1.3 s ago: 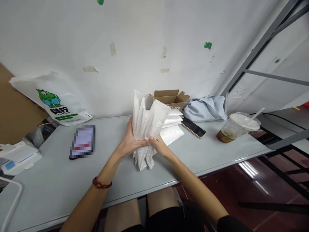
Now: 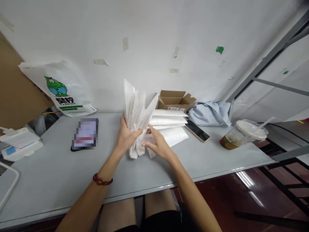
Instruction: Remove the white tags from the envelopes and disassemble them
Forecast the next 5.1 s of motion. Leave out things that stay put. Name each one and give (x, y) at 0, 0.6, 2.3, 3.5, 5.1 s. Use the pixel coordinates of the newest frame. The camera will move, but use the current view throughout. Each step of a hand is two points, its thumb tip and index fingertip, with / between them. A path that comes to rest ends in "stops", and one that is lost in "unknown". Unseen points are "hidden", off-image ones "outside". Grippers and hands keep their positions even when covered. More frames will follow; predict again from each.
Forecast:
bunch of white padded envelopes: (138, 121) (138, 120) (132, 119) (143, 122) (146, 121)
single white padded envelope: (170, 138) (161, 141) (165, 136) hidden hidden
left hand: (142, 129)/(130, 112) (142, 129)/(130, 112) (137, 126)/(125, 113) (140, 140)/(133, 113) (143, 144)/(140, 119)
right hand: (141, 144)/(144, 125) (167, 133)/(175, 129) (160, 143)/(157, 125) (141, 132)/(144, 117) (141, 148)/(141, 124)

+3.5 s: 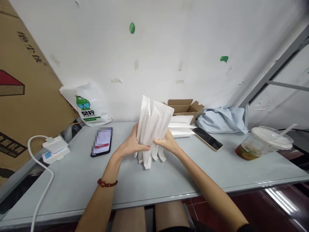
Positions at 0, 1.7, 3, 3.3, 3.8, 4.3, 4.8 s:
bunch of white padded envelopes: (152, 130) (156, 130) (133, 115) (126, 114) (140, 124) (125, 116) (132, 119)
smaller bunch of white padded envelopes: hidden hidden (158, 116) (164, 116) (163, 122) (170, 115) (170, 115)
left hand: (150, 148)/(143, 122) (153, 152)/(149, 128) (143, 131)/(134, 121) (140, 130)/(129, 118) (151, 138)/(145, 125) (141, 130)/(133, 119) (142, 131)/(135, 122)
right hand: (150, 140)/(153, 126) (151, 156)/(150, 132) (158, 139)/(166, 123) (158, 137)/(167, 123) (152, 146)/(156, 127) (159, 135)/(166, 123) (160, 134)/(167, 122)

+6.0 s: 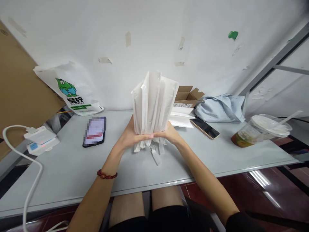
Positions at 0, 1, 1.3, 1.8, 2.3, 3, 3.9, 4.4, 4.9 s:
bunch of white padded envelopes: (153, 110) (139, 110) (138, 104) (158, 112) (123, 102) (128, 89) (147, 106) (145, 108) (115, 95)
smaller bunch of white padded envelopes: hidden (162, 107) (171, 103) (174, 102) (178, 101) (168, 99) hidden hidden (165, 99)
left hand: (152, 135)/(148, 116) (142, 124)/(138, 118) (144, 123)/(138, 114) (153, 138)/(149, 115) (141, 121)/(127, 105) (138, 106)/(129, 93) (147, 124)/(142, 106) (147, 124)/(143, 110) (132, 113)/(128, 107)
right hand: (152, 135)/(152, 119) (151, 129)/(156, 112) (154, 123)/(162, 108) (153, 130)/(154, 113) (155, 123)/(158, 111) (151, 119)/(154, 105) (142, 129)/(146, 109) (145, 125)/(148, 110) (149, 121)/(152, 113)

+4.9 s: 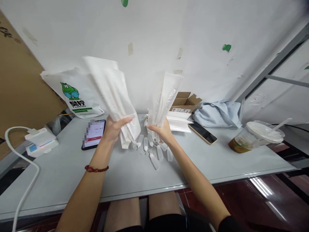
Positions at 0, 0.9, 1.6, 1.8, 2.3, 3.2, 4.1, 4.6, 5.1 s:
bunch of white padded envelopes: (116, 100) (116, 106) (101, 110) (102, 109) (108, 111) (118, 103) (104, 104) (106, 103) (126, 110)
smaller bunch of white padded envelopes: (163, 104) (154, 107) (146, 116) (148, 117) (154, 115) (145, 119) (155, 121) (162, 113) (162, 109)
left hand: (132, 117)/(127, 112) (128, 117)/(126, 113) (113, 111)/(113, 108) (115, 111)/(115, 108) (117, 112)/(117, 109) (133, 122)/(134, 115) (120, 118)/(116, 110) (123, 119)/(118, 109) (135, 119)/(137, 114)
right hand: (147, 125)/(151, 117) (143, 129)/(149, 116) (146, 136)/(144, 131) (149, 133)/(141, 133) (155, 127)/(143, 126) (150, 133)/(149, 131) (161, 130)/(156, 125) (165, 124)/(161, 120) (157, 120)/(152, 116)

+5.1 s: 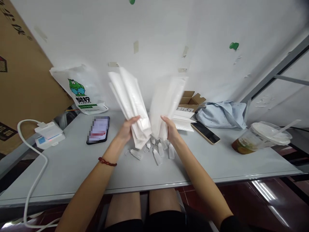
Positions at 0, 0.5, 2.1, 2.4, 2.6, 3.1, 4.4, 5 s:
bunch of white padded envelopes: (130, 106) (153, 112) (126, 101) (129, 101) (131, 104) (129, 106) (153, 114) (126, 110)
smaller bunch of white padded envelopes: (165, 106) hidden (166, 101) (165, 100) (163, 101) (161, 101) hidden (173, 104)
left hand: (139, 116)/(140, 111) (149, 118)/(147, 109) (136, 111)/(132, 108) (135, 110)/(133, 108) (138, 112)/(135, 109) (137, 112)/(137, 108) (158, 130)/(154, 112) (141, 114)/(139, 109)
right hand: (160, 117)/(156, 113) (147, 131)/(145, 119) (159, 123)/(164, 121) (159, 123)/(162, 121) (158, 124)/(162, 121) (152, 125)/(155, 116) (150, 123)/(155, 111) (162, 118)/(164, 118)

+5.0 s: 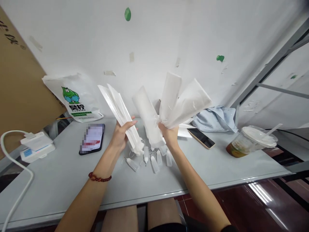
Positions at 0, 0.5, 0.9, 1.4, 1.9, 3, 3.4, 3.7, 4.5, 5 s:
bunch of white padded envelopes: (123, 118) (126, 119) (144, 122) (125, 114) (119, 112) (123, 118) (123, 109) (124, 116) (143, 119) (146, 117)
smaller bunch of white padded envelopes: (169, 111) (161, 111) (162, 111) (163, 112) (165, 112) (168, 108) hidden hidden hidden hidden
right hand: (158, 125)/(161, 124) (150, 127)/(149, 118) (141, 147)/(137, 129) (152, 126)/(155, 122) (157, 123)/(162, 118) (163, 121)/(161, 123) (137, 126)/(131, 112) (129, 121)/(131, 108) (144, 114)/(144, 115) (167, 105)/(169, 104)

